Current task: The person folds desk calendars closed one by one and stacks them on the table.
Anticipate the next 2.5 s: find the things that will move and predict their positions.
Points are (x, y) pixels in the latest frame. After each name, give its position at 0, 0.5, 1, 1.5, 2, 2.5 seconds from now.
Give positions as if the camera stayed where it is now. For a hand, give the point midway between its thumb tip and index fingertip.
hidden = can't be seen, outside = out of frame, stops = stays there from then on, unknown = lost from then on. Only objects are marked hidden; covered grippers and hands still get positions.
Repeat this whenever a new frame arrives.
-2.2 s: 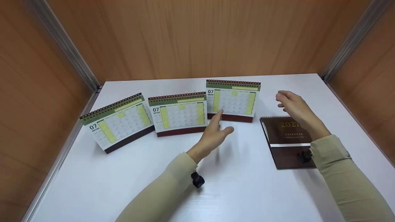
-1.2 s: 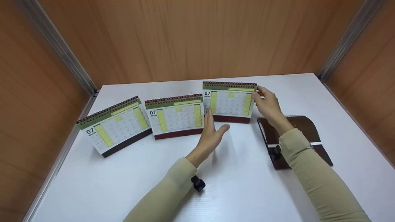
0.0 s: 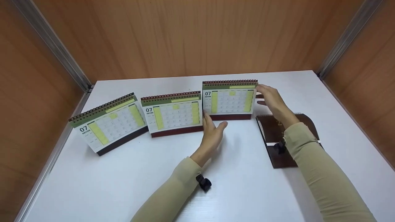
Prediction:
right hand: (252, 85) (251, 83) (252, 79) (253, 74) (253, 70) (255, 68)

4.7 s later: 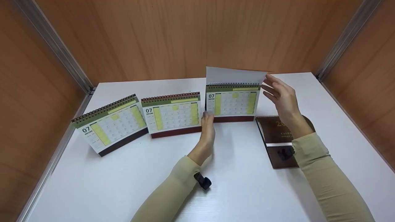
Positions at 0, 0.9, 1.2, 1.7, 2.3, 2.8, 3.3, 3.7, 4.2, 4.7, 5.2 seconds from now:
red-covered 2027 desk calendar: (233, 101) (235, 102) (235, 102) (235, 102) (234, 102) (233, 102) (233, 101) (233, 101) (234, 100) (240, 96) (243, 101)
left hand: (204, 112) (201, 111) (203, 110) (203, 111) (207, 111) (208, 106) (208, 105) (209, 106) (211, 105) stops
right hand: (268, 78) (269, 89) (265, 93) (261, 96) (259, 99) (259, 95) (255, 97) (254, 98) (255, 96) (263, 91) (267, 95)

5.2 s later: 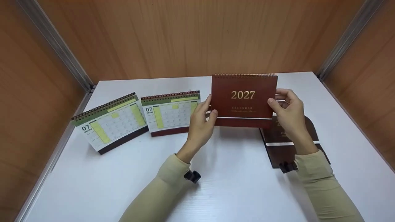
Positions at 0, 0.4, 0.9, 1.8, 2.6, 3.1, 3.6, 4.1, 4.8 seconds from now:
red-covered 2027 desk calendar: (243, 101) (239, 106) (236, 113) (234, 124) (234, 132) (233, 134) (234, 137) (233, 139) (234, 141)
left hand: (210, 102) (206, 104) (203, 107) (202, 115) (203, 123) (203, 123) (207, 128) (208, 132) (204, 130)
right hand: (267, 95) (264, 98) (259, 103) (256, 110) (253, 118) (252, 120) (252, 122) (251, 124) (250, 126)

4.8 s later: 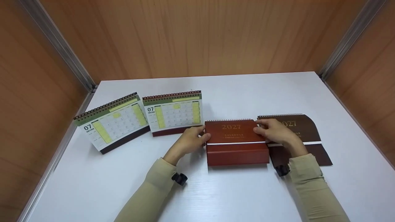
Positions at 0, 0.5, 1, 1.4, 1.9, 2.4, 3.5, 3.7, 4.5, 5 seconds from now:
left hand: (205, 129) (204, 130) (212, 128) (218, 125) unknown
right hand: (252, 126) (254, 125) (245, 119) (237, 120) (237, 128) (235, 131) (233, 135) (233, 135) unknown

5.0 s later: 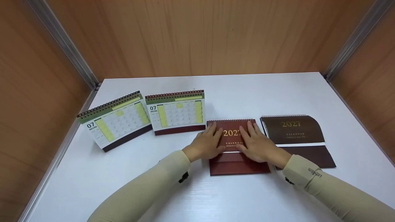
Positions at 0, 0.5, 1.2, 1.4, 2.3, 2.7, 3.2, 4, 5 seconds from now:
red-covered 2027 desk calendar: (236, 146) (236, 146) (236, 146) (236, 146) (237, 146) (236, 145) (235, 145) (240, 137) (271, 133)
left hand: (221, 137) (216, 139) (206, 136) (205, 139) (206, 140) (206, 140) (206, 140) (209, 132) (239, 130)
right hand: (236, 135) (243, 133) (254, 126) (254, 127) (255, 127) (252, 128) (253, 128) (260, 120) (283, 115)

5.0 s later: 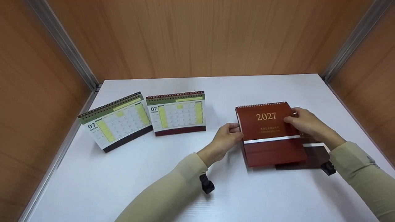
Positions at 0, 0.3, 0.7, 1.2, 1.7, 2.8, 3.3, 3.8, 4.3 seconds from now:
red-covered 2027 desk calendar: (270, 134) (278, 136) (287, 137) (294, 139) stops
left hand: (239, 130) (248, 132) (259, 135) (265, 137) (271, 139) (271, 140) (268, 139) (237, 128) (198, 113)
right hand: (282, 115) (291, 118) (299, 119) (305, 122) (308, 125) (308, 124) (307, 120) (296, 111) (274, 105)

